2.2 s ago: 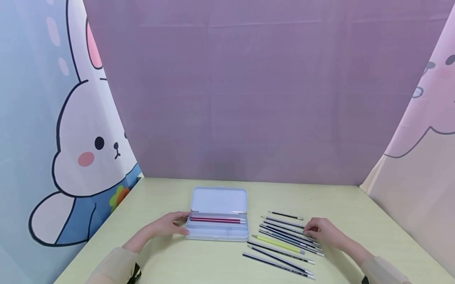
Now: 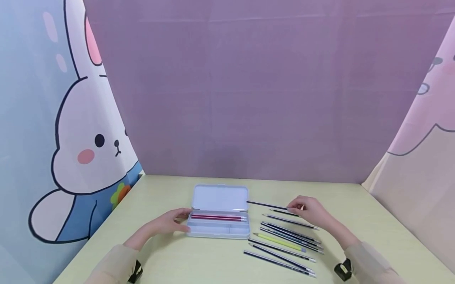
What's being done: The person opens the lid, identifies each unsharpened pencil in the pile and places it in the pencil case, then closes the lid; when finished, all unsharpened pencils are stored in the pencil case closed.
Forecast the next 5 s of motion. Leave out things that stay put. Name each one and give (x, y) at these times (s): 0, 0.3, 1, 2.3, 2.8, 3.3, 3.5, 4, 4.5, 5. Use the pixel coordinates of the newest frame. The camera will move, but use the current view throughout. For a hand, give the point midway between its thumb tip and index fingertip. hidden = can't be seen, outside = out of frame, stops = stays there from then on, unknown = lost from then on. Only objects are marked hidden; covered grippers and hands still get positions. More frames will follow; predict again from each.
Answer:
dark blue striped unsharpened pencil: (274, 207) (265, 204) (242, 206) (219, 220) stops
right hand: (287, 210) (278, 208) (256, 209) (230, 220) (229, 222) (227, 222) (227, 222) (228, 219) (231, 214) (242, 214)

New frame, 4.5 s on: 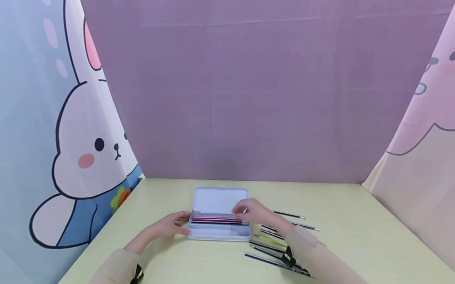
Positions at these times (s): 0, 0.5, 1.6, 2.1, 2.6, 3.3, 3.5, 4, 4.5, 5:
dark blue striped unsharpened pencil: (292, 235) (292, 235) (292, 235) (292, 235) (292, 235) (292, 235) (291, 233) (292, 232) (292, 230) (290, 221)
right hand: (232, 216) (243, 216) (272, 222) (288, 229) (299, 235) (302, 240) (302, 240) (303, 240) (305, 235) (305, 225)

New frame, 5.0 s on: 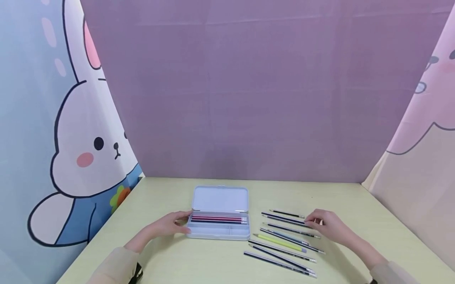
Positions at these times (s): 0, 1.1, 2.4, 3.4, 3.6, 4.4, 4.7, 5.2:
dark blue striped unsharpened pencil: (289, 220) (264, 204) (227, 211) (219, 223) stops
right hand: (305, 224) (279, 209) (239, 213) (232, 224) (231, 223) (228, 224) (230, 224) (232, 220)

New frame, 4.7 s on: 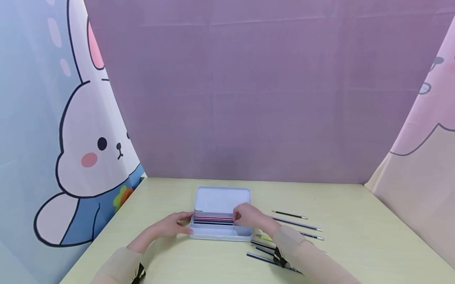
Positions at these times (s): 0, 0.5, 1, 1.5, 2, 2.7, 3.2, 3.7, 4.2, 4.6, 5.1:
right hand: (233, 224) (234, 220) (246, 220) (260, 220) (276, 223) (294, 236) (298, 243) (301, 247) (306, 250) stops

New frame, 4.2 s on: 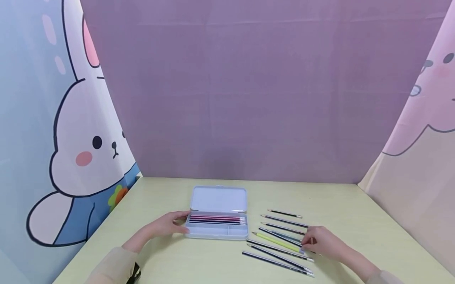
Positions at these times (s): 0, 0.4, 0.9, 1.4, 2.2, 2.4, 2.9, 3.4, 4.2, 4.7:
dark blue striped unsharpened pencil: (289, 241) (287, 242) (287, 241) (286, 238) (271, 218) (268, 216) (258, 210) (243, 207) (225, 212) (217, 218)
right hand: (300, 248) (300, 247) (300, 246) (299, 242) (285, 224) (281, 221) (271, 215) (256, 211) (238, 213) (233, 218)

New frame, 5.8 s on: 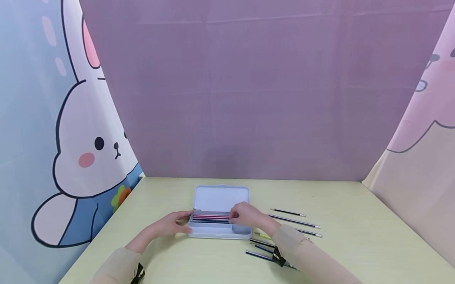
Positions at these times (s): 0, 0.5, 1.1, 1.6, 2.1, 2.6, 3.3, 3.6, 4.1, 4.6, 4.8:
right hand: (229, 223) (230, 220) (238, 216) (248, 216) (263, 222) (279, 233) (288, 246) (289, 249) (291, 254) stops

